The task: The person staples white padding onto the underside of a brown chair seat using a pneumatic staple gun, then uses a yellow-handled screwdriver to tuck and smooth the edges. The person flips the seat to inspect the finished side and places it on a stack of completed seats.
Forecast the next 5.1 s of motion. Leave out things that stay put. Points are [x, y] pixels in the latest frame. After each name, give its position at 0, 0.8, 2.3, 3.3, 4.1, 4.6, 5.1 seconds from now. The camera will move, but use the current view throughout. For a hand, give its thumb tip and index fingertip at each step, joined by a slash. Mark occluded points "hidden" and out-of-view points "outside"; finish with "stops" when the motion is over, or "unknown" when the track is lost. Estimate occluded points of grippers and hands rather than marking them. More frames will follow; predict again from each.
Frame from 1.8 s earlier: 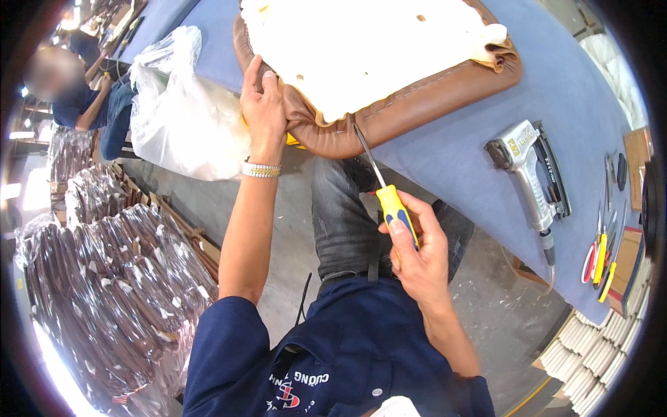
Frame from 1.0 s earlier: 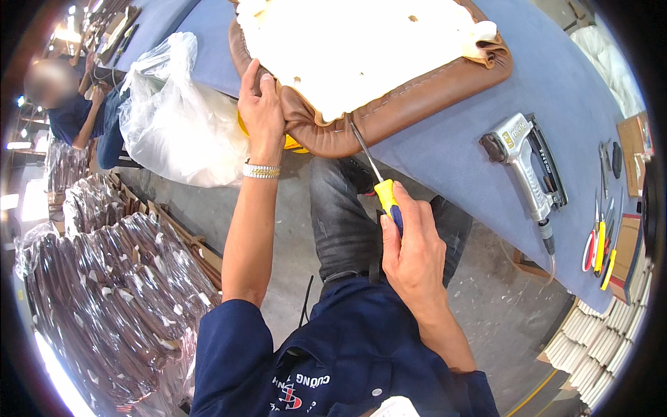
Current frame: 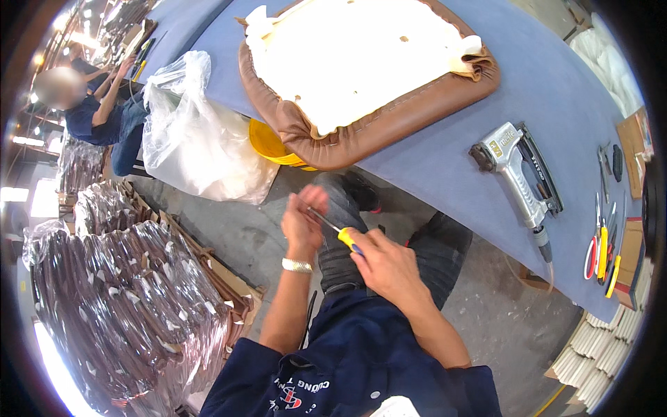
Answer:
brown upholstered chair seat: [363, 65] [348, 62] [347, 76] [342, 75] [335, 70] [329, 71] [343, 69]
yellow-handled screwdriver: [344, 234] [569, 194] stops
silver pneumatic staple gun: [516, 174] [513, 160] [390, 179] [401, 184] [411, 170] [404, 167] [435, 215]
left hand: [285, 192]/[306, 186] [344, 143]/[329, 140] [342, 140]/[338, 139] [357, 135]/[340, 136] [350, 134]/[337, 134] [319, 102]/[321, 103] [332, 118]/[304, 98]
right hand: [357, 258]/[353, 232] [514, 186]/[527, 153] [381, 216]/[384, 198] [387, 224]/[390, 197] [399, 203]/[402, 179] [393, 190]/[393, 170] [420, 235]/[428, 201]

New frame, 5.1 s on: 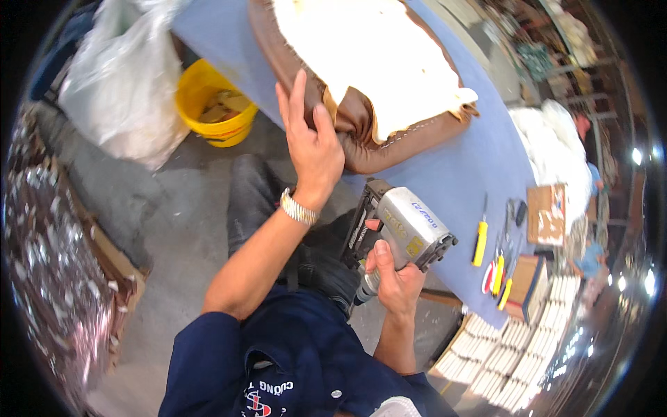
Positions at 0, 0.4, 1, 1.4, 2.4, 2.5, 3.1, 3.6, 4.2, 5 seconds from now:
brown upholstered chair seat: [360, 68] [381, 71] [374, 81] [371, 88] [367, 82] [368, 82] [388, 64] [409, 77] [381, 48] [367, 73]
yellow-handled screwdriver: [483, 229] [483, 229] [483, 229] [483, 229] [483, 229] [483, 229] [483, 229] [476, 243] [497, 215] [497, 215]
silver pneumatic staple gun: [398, 227] [414, 228] [407, 211] [403, 233] [397, 212] [392, 211] [471, 188] [478, 199] stops
left hand: [323, 106]/[303, 73] [396, 157]/[410, 115] [398, 149]/[386, 137] [397, 158]/[387, 144] [395, 152]/[380, 145] [396, 150]/[382, 143] [397, 132]/[379, 120] [366, 153]/[365, 136] [364, 115]/[353, 109] outside/[331, 10]
right hand: [379, 241]/[390, 213] [386, 244]/[400, 220] [378, 234]/[390, 208] [360, 255]/[363, 235] [367, 232]/[369, 214] [363, 230]/[365, 216] [462, 198]/[470, 189] [472, 242]/[478, 245] [473, 168]/[472, 167] [440, 141]/[426, 156]

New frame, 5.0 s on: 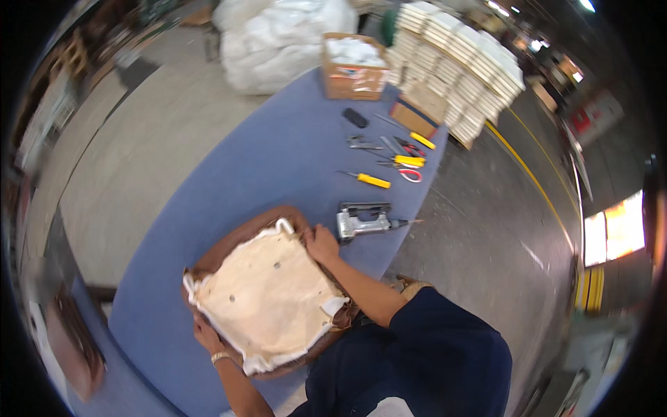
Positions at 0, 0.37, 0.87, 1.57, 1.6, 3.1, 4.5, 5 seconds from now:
brown upholstered chair seat: [269, 292] [250, 287] [235, 310] [234, 306] [233, 307] [264, 316] [274, 357] outside
left hand: [196, 312]/[205, 311] [150, 324]/[160, 309] [208, 380]/[208, 369] [227, 363]/[229, 367] [228, 363]/[230, 367] [236, 364]/[251, 364] [237, 388]/[246, 377] outside
right hand: [307, 228]/[316, 232] [309, 207]/[308, 218] [323, 272]/[318, 255] [250, 229]/[257, 204] [243, 229]/[249, 204] [317, 232]/[312, 219] [329, 279]/[324, 267] [191, 401]/[182, 390]

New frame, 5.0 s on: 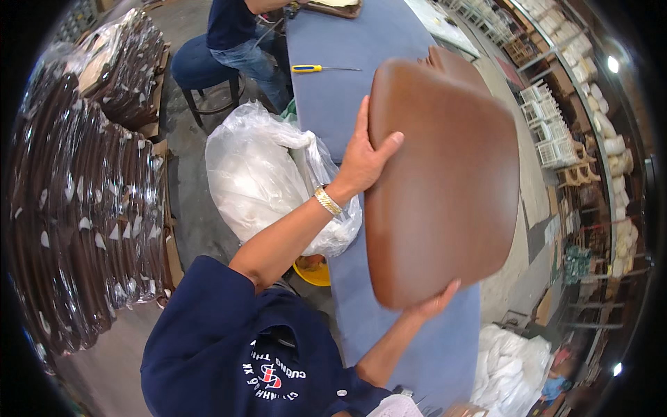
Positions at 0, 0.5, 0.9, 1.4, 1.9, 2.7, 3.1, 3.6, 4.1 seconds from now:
brown upholstered chair seat: [443, 182] [371, 125] [376, 133] [384, 130] [382, 124] [361, 131] [362, 122] [365, 129] [365, 129]
left hand: [397, 139]/[369, 104] [337, 170]/[329, 173] [349, 179]/[345, 184] [353, 155]/[352, 166] [357, 161]/[355, 171] [329, 174]/[333, 183] [340, 175]/[345, 184] [306, 199]/[311, 207] [230, 305]/[229, 310]
right hand: [457, 282]/[450, 262] [354, 280]/[356, 276] [351, 341]/[350, 342] [338, 338]/[336, 337] [333, 349]/[330, 349] [381, 184]/[373, 185] [376, 243]/[377, 241] [351, 322]/[345, 322] [350, 304]/[345, 304]

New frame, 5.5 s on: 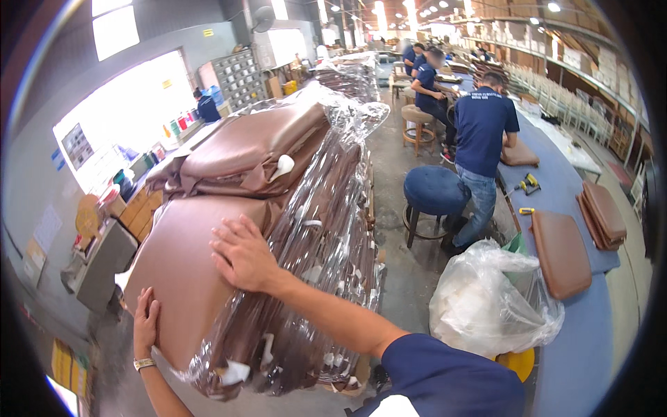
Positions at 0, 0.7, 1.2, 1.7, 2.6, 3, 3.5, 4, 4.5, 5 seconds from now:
brown chair seat with loose white padding: [193, 271] [193, 276] [138, 255] hidden outside [569, 397] [559, 395] [550, 382] [565, 402] [562, 401]
left hand: [153, 303]/[149, 289] [150, 250]/[153, 253] [90, 206]/[95, 204] unknown
right hand: [216, 258]/[214, 243] [242, 267]/[262, 235] [195, 271]/[235, 216] unknown

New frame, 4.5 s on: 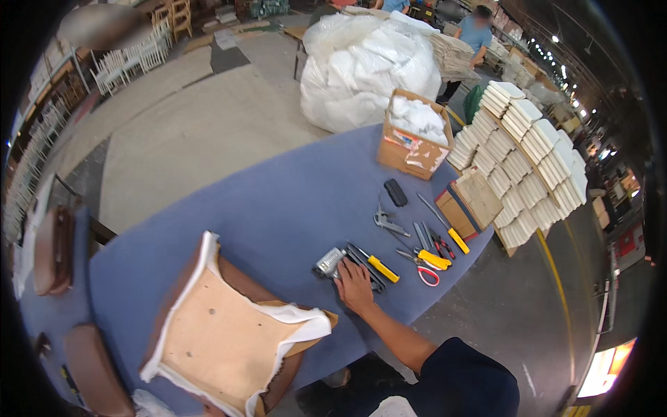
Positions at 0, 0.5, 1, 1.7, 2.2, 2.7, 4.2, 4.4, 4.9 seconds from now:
brown chair seat with loose white padding: [224, 339] [227, 332] [250, 358] [251, 358] [256, 379] [244, 345] [254, 390] outside outside
left hand: [229, 386]/[220, 382] [291, 317]/[287, 313] [277, 392]/[278, 383] [288, 389]/[308, 379] [278, 410]/[264, 408] [211, 396]/[199, 399] [314, 399]/[291, 398] outside outside
right hand: [337, 283]/[340, 265] [335, 293]/[334, 280] [313, 319]/[305, 292] [323, 293]/[316, 285] [330, 307]/[325, 297] [349, 368]/[340, 354] [338, 395]/[307, 375] outside outside

